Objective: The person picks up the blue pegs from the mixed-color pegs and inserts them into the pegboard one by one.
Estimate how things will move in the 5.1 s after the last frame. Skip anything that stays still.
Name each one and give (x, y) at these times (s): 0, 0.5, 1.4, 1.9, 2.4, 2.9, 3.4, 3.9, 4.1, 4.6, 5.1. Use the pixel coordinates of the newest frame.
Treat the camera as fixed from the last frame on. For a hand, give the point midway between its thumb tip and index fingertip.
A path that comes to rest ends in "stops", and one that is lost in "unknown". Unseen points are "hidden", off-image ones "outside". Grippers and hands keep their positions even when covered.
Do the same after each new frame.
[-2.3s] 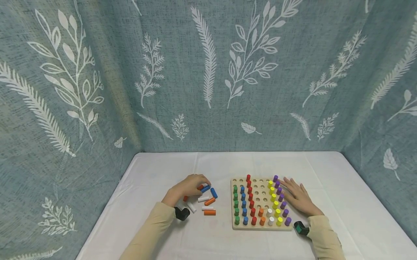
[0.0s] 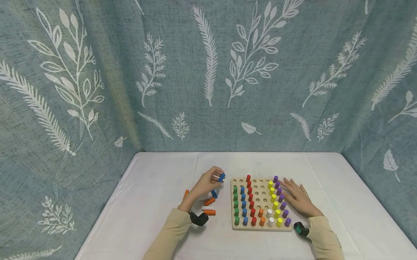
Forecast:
blue cylindrical peg: (222, 178) (227, 176) (234, 177) (237, 177) (239, 178) (241, 180) (241, 181) stops
left hand: (214, 176) (219, 175) (226, 176) (229, 177) (233, 177) (234, 179) (235, 180) (235, 180) (235, 181) (233, 178) (226, 176)

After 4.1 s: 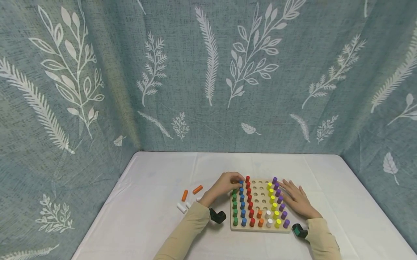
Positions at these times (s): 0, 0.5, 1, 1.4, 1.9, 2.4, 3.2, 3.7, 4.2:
blue cylindrical peg: (214, 196) (214, 196) (214, 196) (214, 196) (214, 196) (214, 196) (213, 192) (213, 191) (217, 187)
left hand: (235, 181) (233, 178) (225, 177) (220, 177) (214, 179) (209, 184) (208, 191) (208, 190) (211, 185)

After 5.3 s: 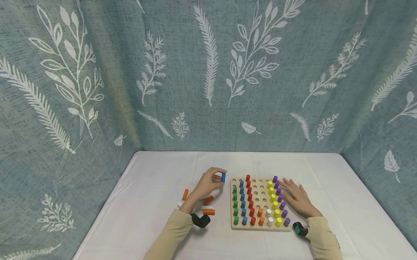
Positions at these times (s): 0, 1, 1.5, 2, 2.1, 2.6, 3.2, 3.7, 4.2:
blue cylindrical peg: (223, 177) (232, 173) (237, 173) (240, 174) stops
left hand: (217, 176) (226, 172) (230, 172) (233, 172) (234, 173) (234, 173) (234, 174) (230, 174) (223, 170)

